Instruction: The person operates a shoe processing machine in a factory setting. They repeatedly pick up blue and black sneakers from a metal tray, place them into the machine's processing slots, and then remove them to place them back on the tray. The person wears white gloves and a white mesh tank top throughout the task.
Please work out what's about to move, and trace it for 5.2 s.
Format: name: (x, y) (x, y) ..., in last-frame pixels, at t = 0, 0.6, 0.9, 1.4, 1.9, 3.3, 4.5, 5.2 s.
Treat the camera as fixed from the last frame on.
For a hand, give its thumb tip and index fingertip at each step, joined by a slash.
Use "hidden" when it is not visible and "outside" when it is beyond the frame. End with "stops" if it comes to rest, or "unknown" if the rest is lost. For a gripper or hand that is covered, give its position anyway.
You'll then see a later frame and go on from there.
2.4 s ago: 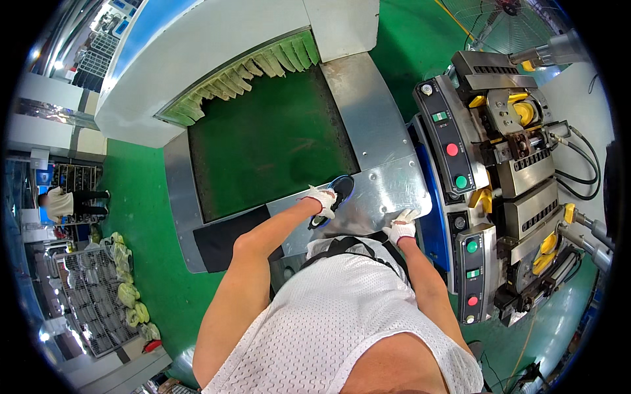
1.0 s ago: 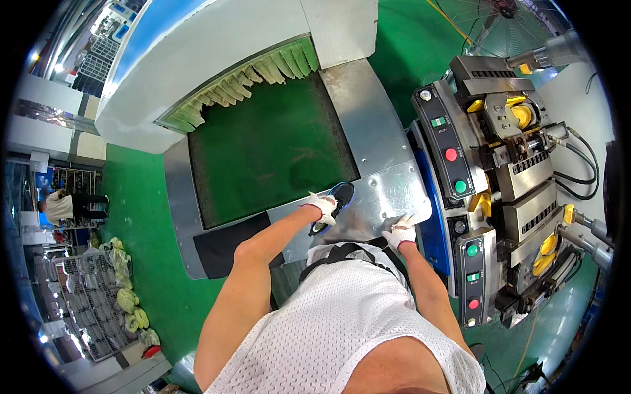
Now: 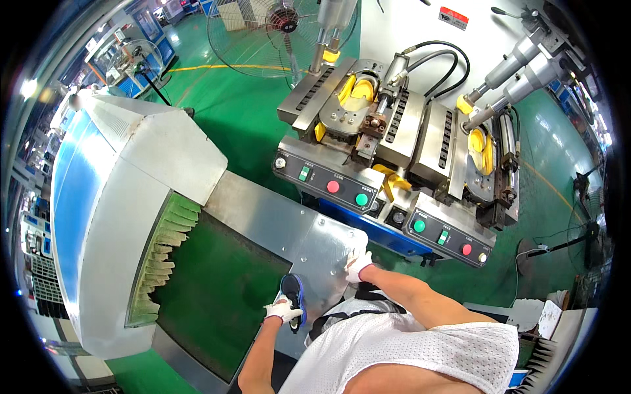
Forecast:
blue and black sneaker: (293, 299) (294, 301) (294, 300) (295, 300) (298, 296) (295, 285) stops
left hand: (302, 312)/(286, 302) (303, 313)/(285, 301) (303, 313)/(286, 302) (302, 312)/(289, 305) (307, 310)/(293, 303) (335, 347)/(325, 352) (358, 337)/(352, 340) (351, 337)/(349, 338)
right hand: (348, 278)/(351, 256) (348, 279)/(351, 258) (348, 282)/(347, 264) (349, 281)/(347, 267) (350, 278)/(354, 253) (350, 266)/(350, 245) (287, 286)/(283, 273) (282, 286)/(280, 272)

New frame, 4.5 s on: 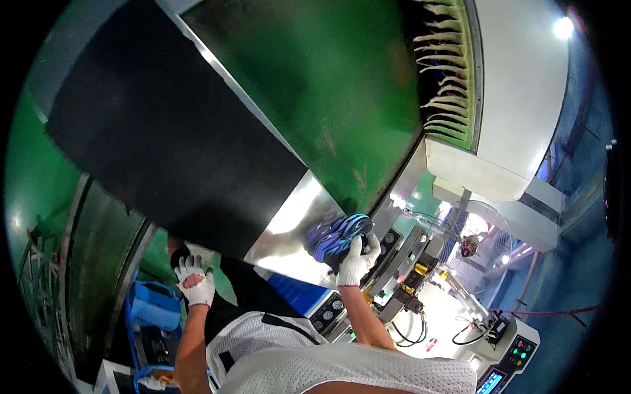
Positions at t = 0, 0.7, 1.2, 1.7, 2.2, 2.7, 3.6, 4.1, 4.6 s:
blue and black sneaker: (338, 237) (339, 236) (330, 214) (328, 197) (323, 197) (324, 194) (330, 219) (324, 213) (324, 214)
left hand: (207, 269)/(194, 255) (215, 267)/(206, 258) (209, 289)/(194, 281) unknown
right hand: (357, 241)/(371, 238) (359, 235)/(371, 234) (350, 216)/(360, 211) (348, 194)/(357, 195) (346, 197)/(351, 198) (344, 188)/(351, 187) (353, 221)/(357, 217) (347, 217)/(356, 214) (348, 219)/(357, 215)

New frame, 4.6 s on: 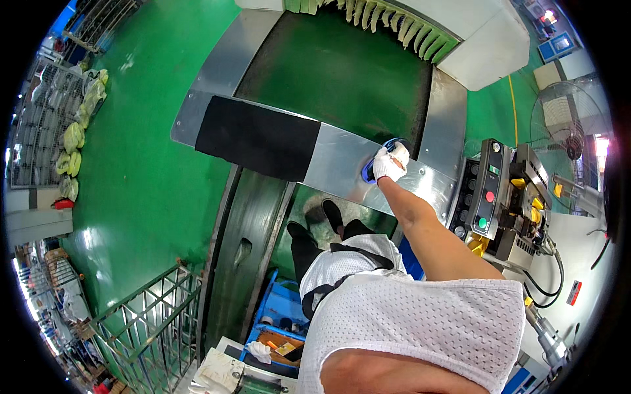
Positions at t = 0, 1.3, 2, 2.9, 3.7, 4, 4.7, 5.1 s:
left hand: (200, 355)/(194, 364) (200, 378)/(189, 388) (206, 378)/(191, 390) stops

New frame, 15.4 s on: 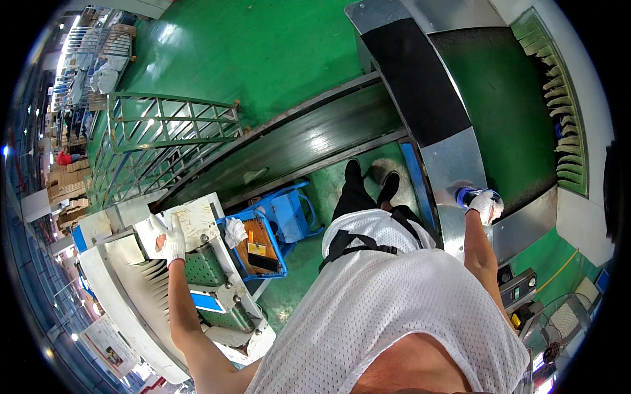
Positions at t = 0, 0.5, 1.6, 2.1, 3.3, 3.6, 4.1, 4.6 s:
blue and black sneaker: (477, 199) (476, 200) (477, 196) (478, 201) (464, 181) (459, 198) (455, 243) (429, 246)
right hand: (492, 193)/(497, 199) (492, 193)/(497, 202) (474, 195)/(488, 203) (379, 255)/(380, 253) (365, 286)/(364, 284) (341, 274)/(338, 270) (381, 295)/(376, 295) (347, 298)/(338, 296)

